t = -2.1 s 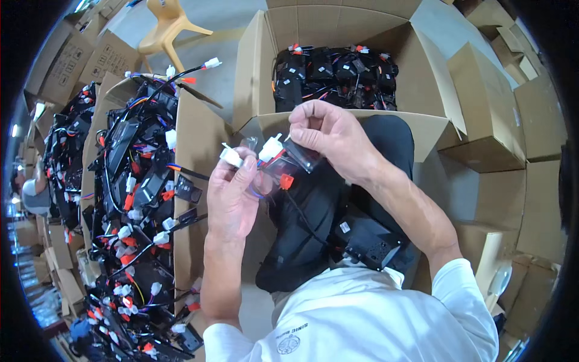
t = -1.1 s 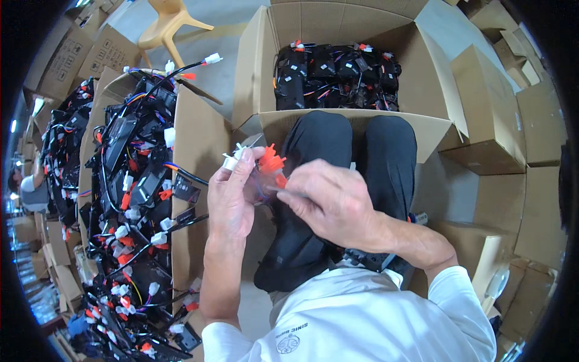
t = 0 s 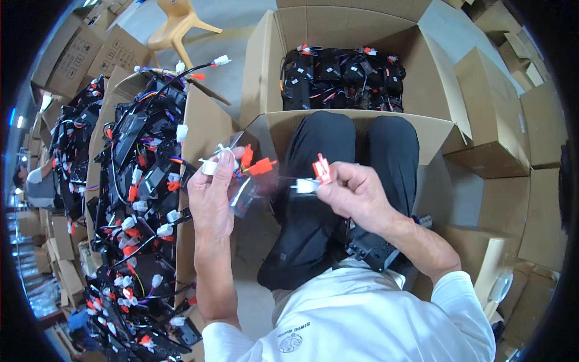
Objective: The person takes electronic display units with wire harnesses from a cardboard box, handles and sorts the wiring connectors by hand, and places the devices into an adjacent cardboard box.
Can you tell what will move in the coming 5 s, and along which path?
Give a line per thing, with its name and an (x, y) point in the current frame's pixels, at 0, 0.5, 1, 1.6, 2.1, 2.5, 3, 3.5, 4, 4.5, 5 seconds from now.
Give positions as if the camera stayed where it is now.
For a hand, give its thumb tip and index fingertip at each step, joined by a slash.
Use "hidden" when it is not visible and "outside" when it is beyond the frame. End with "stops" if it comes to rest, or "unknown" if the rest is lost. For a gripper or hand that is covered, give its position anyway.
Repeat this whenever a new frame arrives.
wire harness with red and white connectors: (233, 165) (239, 166) (259, 202) (250, 209) (251, 198) (231, 191) (231, 189) (244, 202) (226, 187) stops
left hand: (225, 155)/(240, 151) (217, 153)/(230, 152) (247, 189)/(262, 183) (245, 202)/(242, 200) (261, 208)/(257, 199) (234, 204)/(221, 187) (231, 196)/(228, 166) (263, 210)/(245, 169) (235, 194)/(226, 169) (229, 198)/(218, 175) (235, 194)/(227, 171)
right hand: (319, 190)/(326, 199) (353, 170)/(356, 190) (302, 220)/(312, 209) (281, 177)/(281, 185) (269, 191)/(270, 188) (265, 207)/(264, 197) (281, 176)/(288, 160) (282, 174)/(283, 175) (285, 184)/(286, 194) (289, 183)/(290, 193) (269, 196)/(269, 186)

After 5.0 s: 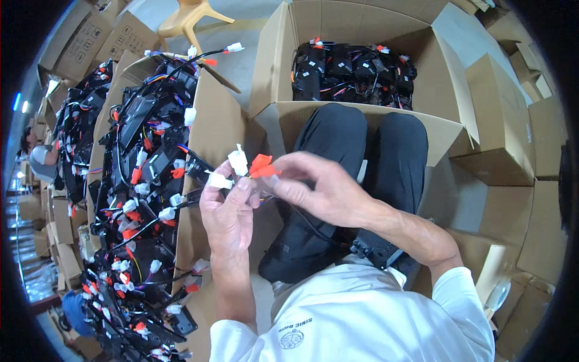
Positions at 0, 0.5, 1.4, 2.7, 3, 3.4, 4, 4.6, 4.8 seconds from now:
black display unit with wire harness: (376, 246) (373, 241) (367, 247) (384, 236) (379, 239) (384, 251) (435, 230) outside outside
wire harness with red and white connectors: (240, 172) (232, 169) (258, 164) (274, 185) (281, 175) (281, 175) hidden hidden hidden
left hand: (243, 180)/(236, 157) (234, 182)/(224, 158) (272, 176)/(260, 151) (267, 190)/(267, 177) (304, 209)/(302, 198) (390, 226)/(377, 201) (428, 251)/(416, 201) outside (359, 17)/(351, 17)
right hand: (280, 183)/(279, 174) (294, 181)/(299, 185) (284, 171)/(278, 176) (363, 160)/(356, 157) (374, 227)/(381, 197) (379, 255)/(395, 225) (442, 240)/(450, 207) unknown

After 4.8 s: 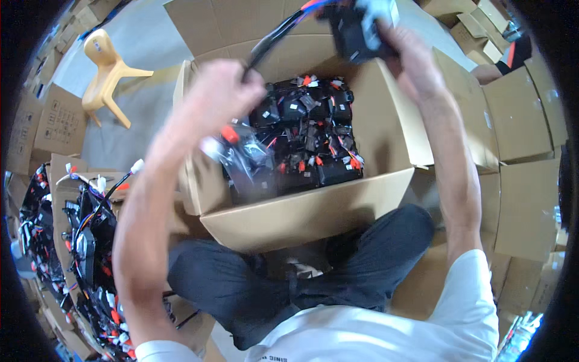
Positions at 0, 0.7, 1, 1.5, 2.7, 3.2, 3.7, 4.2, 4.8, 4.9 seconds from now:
black display unit with wire harness: (362, 27) (273, 134) (260, 146) (282, 154) hidden hidden hidden hidden hidden hidden
black display unit with wire harness: hidden hidden hidden hidden (308, 350) (442, 163) (370, 158) (273, 258) (310, 293) (308, 290)
black display unit with wire harness: hidden hidden hidden hidden hidden hidden (125, 284) (299, 312) (312, 310) (310, 306)
left hand: (260, 100)/(249, 102) (136, 242)/(125, 206) (210, 318)/(208, 316) (264, 212)/(258, 203) (203, 309)/(232, 305) (122, 309)/(114, 299) (141, 296)/(107, 274) (291, 340)/(275, 317) (298, 307)/(292, 292) (271, 296)/(281, 291)
right hand: (380, 31)/(360, 29) (265, 149)/(275, 156) (272, 138)/(285, 134) (294, 196)/(296, 181) (304, 326)/(313, 292) (441, 170)/(435, 155) (361, 195)/(360, 171) (359, 249)/(332, 231) (321, 297)/(314, 285) (324, 317)/(312, 289)

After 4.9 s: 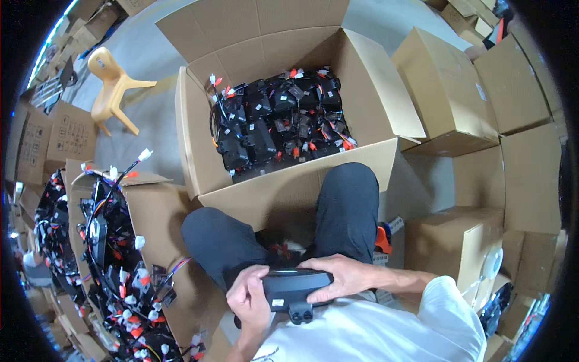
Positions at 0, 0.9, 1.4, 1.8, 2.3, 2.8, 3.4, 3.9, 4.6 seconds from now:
black display unit with wire harness: (297, 290) (303, 129) (275, 132) hidden hidden hidden hidden hidden hidden
black display unit with wire harness: hidden hidden hidden (81, 201) (233, 15) (169, 84) (255, 51) outside (320, 101)
black display unit with wire harness: hidden hidden hidden hidden (89, 253) hidden (228, 124) (287, 21) (329, 100)
left hand: (252, 275)/(267, 273) (266, 170)/(255, 141) (100, 248)/(90, 241) (90, 256)/(90, 240) (90, 262)/(83, 254) unknown
right hand: (312, 302)/(301, 273) (282, 124)/(279, 122) (280, 123)/(284, 120) (102, 223)/(95, 175) (269, 11)/(251, 21) (193, 39)/(191, 40) (254, 114)/(252, 69) (349, 15)/(331, 3) (320, 107)/(323, 109)

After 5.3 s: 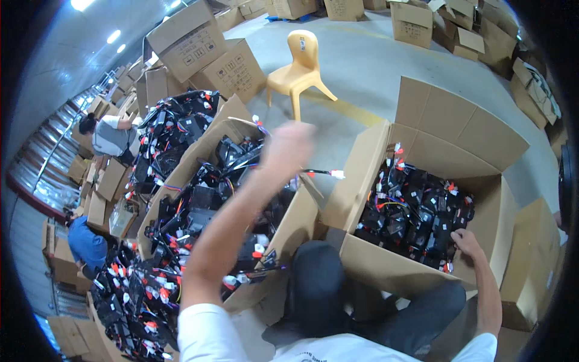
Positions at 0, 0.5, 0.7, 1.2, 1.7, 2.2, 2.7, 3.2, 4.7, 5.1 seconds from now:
black display unit with wire harness: hidden (196, 144) (154, 88) (303, 216) (352, 241) (363, 310) (477, 301) (486, 263) (439, 236) (459, 237)
black display unit with wire harness: hidden hidden hidden hidden (179, 136) (314, 252) (456, 293) (485, 237) (431, 237) hidden
left hand: (304, 145)/(305, 135) (193, 135)/(196, 141) (141, 102)/(153, 115) (214, 130)/(229, 144) (195, 138)/(197, 140) (299, 230)/(327, 210) (473, 296)/(474, 238) (471, 281)/(476, 230) (418, 205)/(419, 194) (253, 140)/(239, 137)
right hand: (450, 241)/(453, 245) (442, 242)/(442, 236) (392, 214)/(393, 191) (324, 223)/(334, 202) (372, 258)/(387, 230) (364, 332)/(382, 269) (509, 288)/(534, 231) (527, 233)/(513, 219) (444, 239)/(446, 245) (459, 236)/(464, 233)

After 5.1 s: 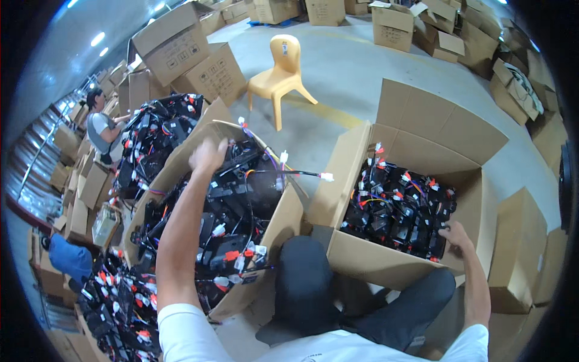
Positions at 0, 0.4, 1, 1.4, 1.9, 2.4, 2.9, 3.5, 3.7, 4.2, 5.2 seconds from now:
black display unit with wire harness: (237, 152) (210, 155) (500, 96) (397, 177) (442, 159) (485, 193) (450, 239) hidden hidden hidden hidden
black display unit with wire harness: hidden hidden (235, 159) (257, 130) (468, 242) (494, 242) (476, 200) (410, 210) (391, 212) (360, 215) hidden
black display unit with wire harness: hidden hidden hidden hidden hidden hidden hidden hidden hidden (230, 167) (460, 152)
left hand: (220, 139)/(206, 137) (201, 152)/(192, 146) (241, 150)/(239, 164) (255, 167)/(255, 154) (440, 271)/(415, 165) (499, 254)/(492, 183) (468, 204)/(483, 163) (399, 165)/(390, 148) (403, 173)/(395, 157) (250, 169)/(237, 158) (257, 199)/(262, 189)
right hand: (436, 230)/(441, 227) (369, 200)/(370, 184) (519, 151)/(502, 107) (432, 175)/(420, 168) (490, 228)/(475, 203) (512, 220)/(492, 207) (526, 190)/(522, 170) (385, 214)/(391, 205) (363, 221)/(364, 215) (377, 224)/(376, 217) (489, 164)/(485, 142)

